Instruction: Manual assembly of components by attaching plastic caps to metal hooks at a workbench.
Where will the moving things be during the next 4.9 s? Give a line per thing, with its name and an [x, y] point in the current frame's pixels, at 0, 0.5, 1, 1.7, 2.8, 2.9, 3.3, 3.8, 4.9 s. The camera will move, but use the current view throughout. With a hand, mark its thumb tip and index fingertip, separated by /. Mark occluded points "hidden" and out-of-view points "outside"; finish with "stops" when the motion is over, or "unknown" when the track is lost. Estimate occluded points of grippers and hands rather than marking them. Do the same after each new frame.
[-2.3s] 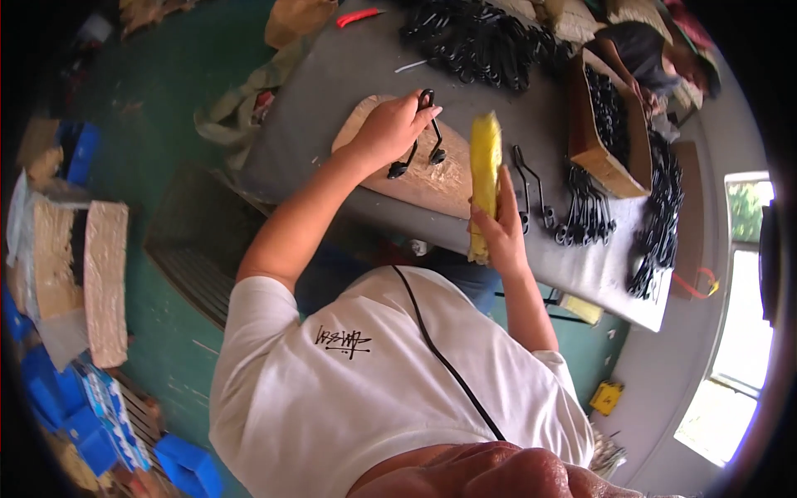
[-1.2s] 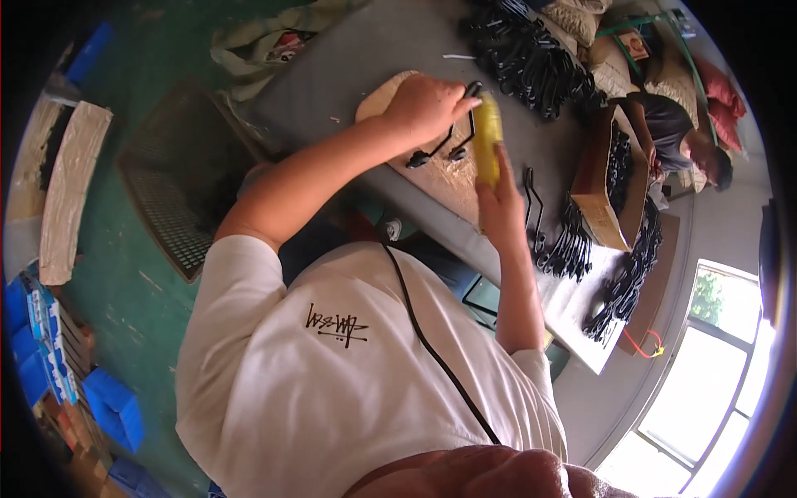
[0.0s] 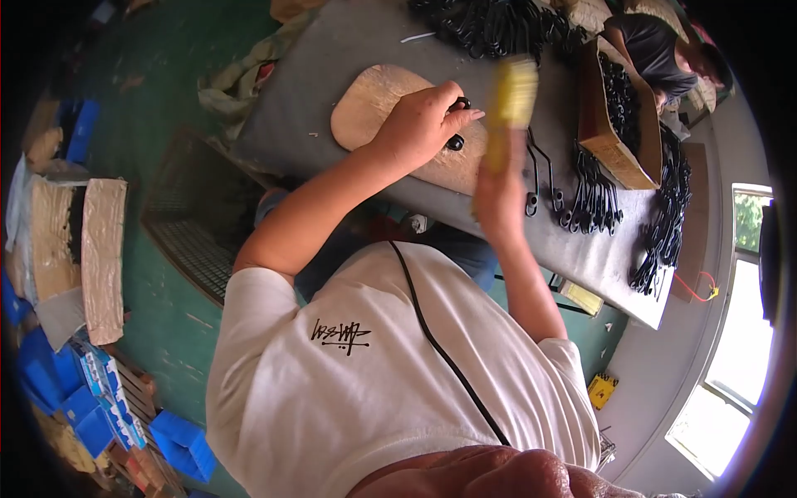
yellow tape-wrapped stick: [506, 131] [480, 139] [453, 155] [457, 150] [453, 120] [474, 109] [446, 118] [447, 115] [481, 127]
black two-pronged metal hook: [457, 122] [383, 102] [293, 83] [323, 81] stops
black two-pronged metal hook: [540, 174] [540, 174] [540, 174] [440, 131] [432, 103] [435, 105] [432, 104] [433, 101] [461, 125]
left hand: [476, 120]/[455, 106] [365, 47]/[374, 44] [285, 29]/[280, 28] [426, 82]/[438, 91] [434, 82]/[414, 81] [439, 84]/[419, 83] [437, 77]/[416, 76] [435, 76]/[415, 75] [464, 123]/[449, 114]
right hand: [484, 165]/[513, 125] [480, 165]/[493, 129] [474, 175]/[490, 148] [448, 181]/[480, 143] [451, 158]/[464, 118] [469, 148]/[493, 109] [445, 153]/[453, 113] [448, 159]/[449, 122] [473, 157]/[491, 119]

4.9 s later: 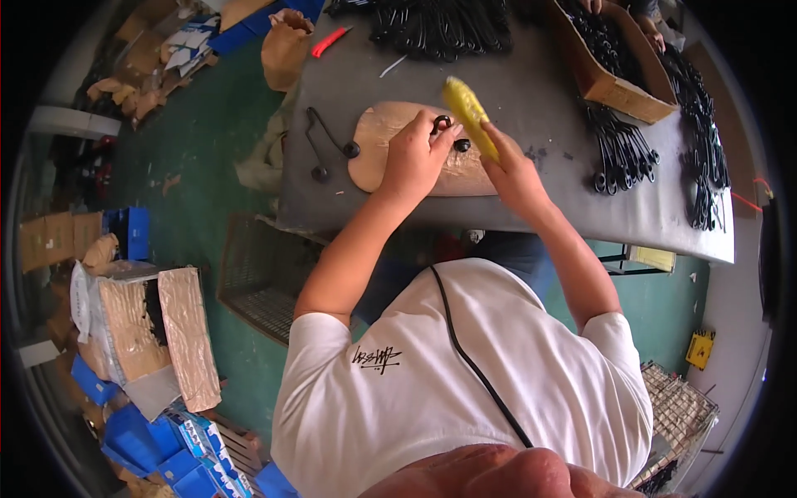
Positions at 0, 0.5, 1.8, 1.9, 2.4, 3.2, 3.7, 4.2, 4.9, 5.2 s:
yellow tape-wrapped stick: [474, 124] [495, 135] [502, 142] [502, 142] [491, 132] [506, 149] [468, 137] [460, 121] [491, 149] [491, 149]
black two-pronged metal hook: [448, 133] [361, 121] [345, 129] stops
black two-pronged metal hook: hidden hidden [614, 127] [621, 132] [457, 145] [420, 128] [414, 131] [432, 109] [354, 125] [358, 121]
left hand: [457, 127]/[442, 125] [302, 80]/[325, 77] [440, 120]/[430, 92] [462, 131]/[452, 99] [439, 97]/[456, 101] [421, 103]/[412, 105] [411, 100]/[414, 95] [447, 112]/[434, 112] [327, 101]/[310, 98] [380, 98]/[362, 81]
right hand: [483, 155]/[483, 112] [518, 156]/[521, 127] [606, 144]/[611, 133] [616, 151]/[622, 142] [493, 170]/[504, 133] [504, 152]/[496, 149] [475, 155]/[480, 119] [472, 143]/[476, 99] [594, 143]/[614, 130] [593, 142]/[608, 123]

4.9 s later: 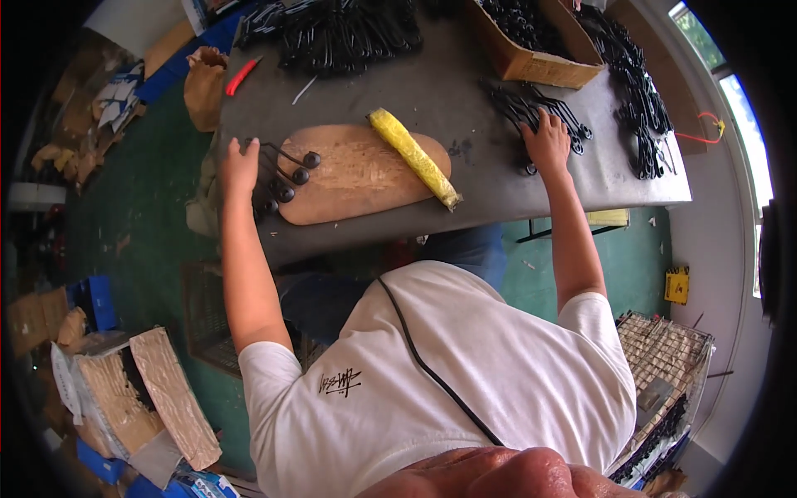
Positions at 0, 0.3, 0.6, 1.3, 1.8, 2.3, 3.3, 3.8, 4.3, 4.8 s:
yellow tape-wrapped stick: [416, 157] [416, 157] [416, 157] [414, 159] [440, 155] [396, 151] [432, 117] [419, 131] [409, 150] [434, 130]
black two-pronged metal hook: hidden hidden [533, 112] [392, 160] [339, 166] [334, 165] [339, 168] [367, 151] [373, 152] [296, 143]
left hand: [250, 139]/[234, 139] [298, 128]/[278, 114] [346, 129]/[329, 107] [378, 115]/[393, 112] [356, 121]/[360, 118] [351, 124]/[336, 130] [349, 126]/[345, 132] [392, 135]/[373, 138] [399, 134]/[378, 142] [273, 114]/[288, 111]
right hand: [523, 125]/[541, 108] [522, 125]/[535, 102] [520, 116]/[531, 96] [407, 182]/[413, 130] [440, 165]/[432, 153] [410, 174]/[401, 134] [435, 151]/[438, 106] [427, 164]/[424, 125] [416, 173]/[408, 133] [448, 149]/[446, 113]

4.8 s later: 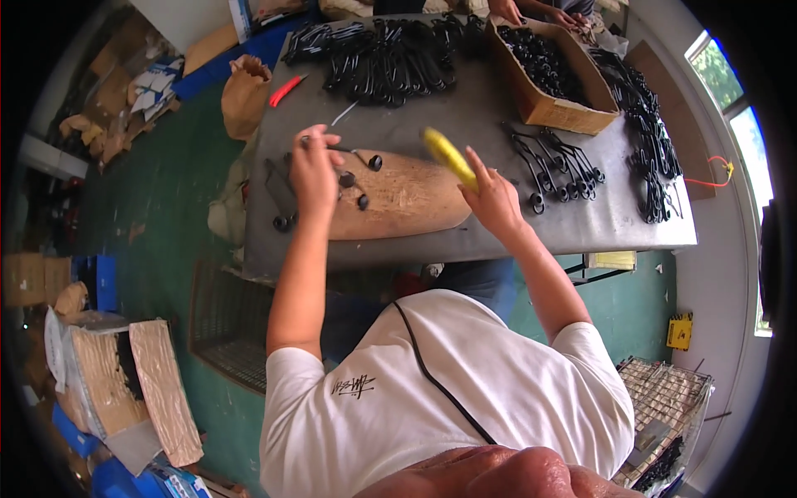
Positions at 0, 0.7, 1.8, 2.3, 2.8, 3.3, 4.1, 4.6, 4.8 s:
yellow tape-wrapped stick: [457, 164] [454, 180] [463, 160] [448, 179] [442, 171] [467, 186] [467, 186] [488, 189] [506, 197]
black two-pronged metal hook: hidden [505, 144] [398, 176] [399, 178] [422, 163] [328, 161] stops
black two-pronged metal hook: hidden [533, 149] [533, 149] [533, 149] [533, 149] [535, 146] [425, 175] [413, 180] [410, 174]
left hand: [314, 132]/[327, 131] [396, 156]/[383, 140] [397, 151]/[386, 152] [394, 153]/[392, 147] [429, 162]/[414, 160] [291, 135]/[291, 129] [406, 143]/[417, 146] [409, 148]/[410, 149] [407, 147]/[397, 144]
right hand: [468, 184]/[469, 150] [503, 170]/[523, 143] [470, 203]/[478, 174] [454, 207]/[457, 173] [448, 219]/[447, 181] [512, 170]/[519, 152] [447, 199]/[458, 164] [489, 198]/[498, 179] [505, 200]/[496, 196]

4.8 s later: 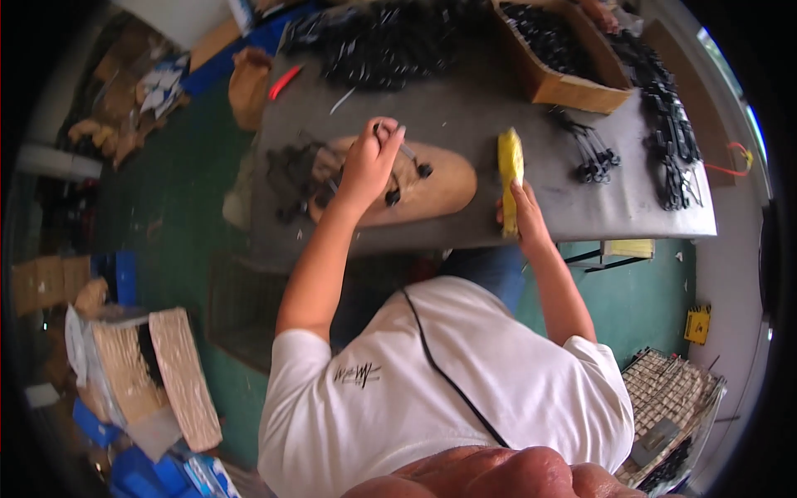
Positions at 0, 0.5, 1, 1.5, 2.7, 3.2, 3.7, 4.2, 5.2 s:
yellow tape-wrapped stick: [512, 181] [427, 170] [472, 136] [464, 158] [465, 169] [465, 169] [458, 163] [480, 179] [463, 163]
black two-pronged metal hook: [400, 163] [391, 165] [409, 160] [386, 170] hidden [342, 154] hidden hidden hidden
black two-pronged metal hook: hidden hidden hidden hidden [554, 142] [478, 130] [397, 166] [405, 164] [436, 164]
left hand: [401, 134]/[391, 131] [398, 138]/[382, 141] [418, 159]/[407, 157] [365, 142]/[367, 143] [394, 148]/[381, 120] [437, 161]/[433, 141] [382, 133]/[395, 132] [400, 132]/[393, 132] [447, 164]/[433, 154]
right hand: [511, 184]/[502, 180] [439, 199]/[436, 157] [474, 175]/[486, 128] [469, 182]/[476, 149] [550, 142]/[566, 131] [488, 162]/[509, 132] [467, 187]/[469, 151] [478, 197]/[484, 174] [466, 198]/[472, 161]

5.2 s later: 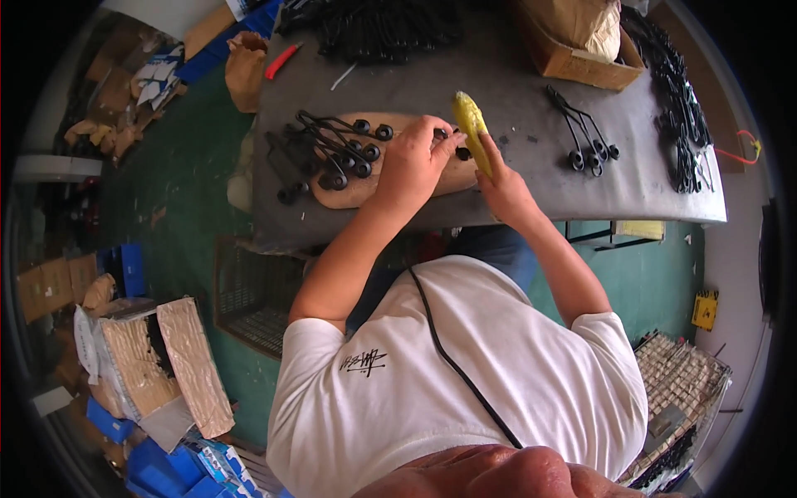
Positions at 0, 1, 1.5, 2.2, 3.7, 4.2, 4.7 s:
yellow tape-wrapped stick: [476, 139] [491, 150] [484, 143] [485, 132] [511, 145] [511, 145] [507, 139]
black two-pronged metal hook: [574, 132] [567, 120] [427, 146] [416, 137] [350, 125] hidden hidden
black two-pronged metal hook: [592, 126] [592, 126] [592, 126] [592, 126] [592, 126] [527, 103] [428, 150]
left hand: [460, 141]/[445, 130] [426, 123]/[410, 97] [409, 107]/[424, 107] [404, 110]/[394, 112] [322, 95]/[323, 88] [442, 122]/[427, 107] [434, 111]/[444, 115]
right hand: [479, 175]/[485, 137] [569, 124]/[590, 112] [487, 168]/[505, 134] [488, 165]/[504, 123] [536, 152]/[541, 126] [532, 136]/[546, 107] [510, 168]/[527, 137]

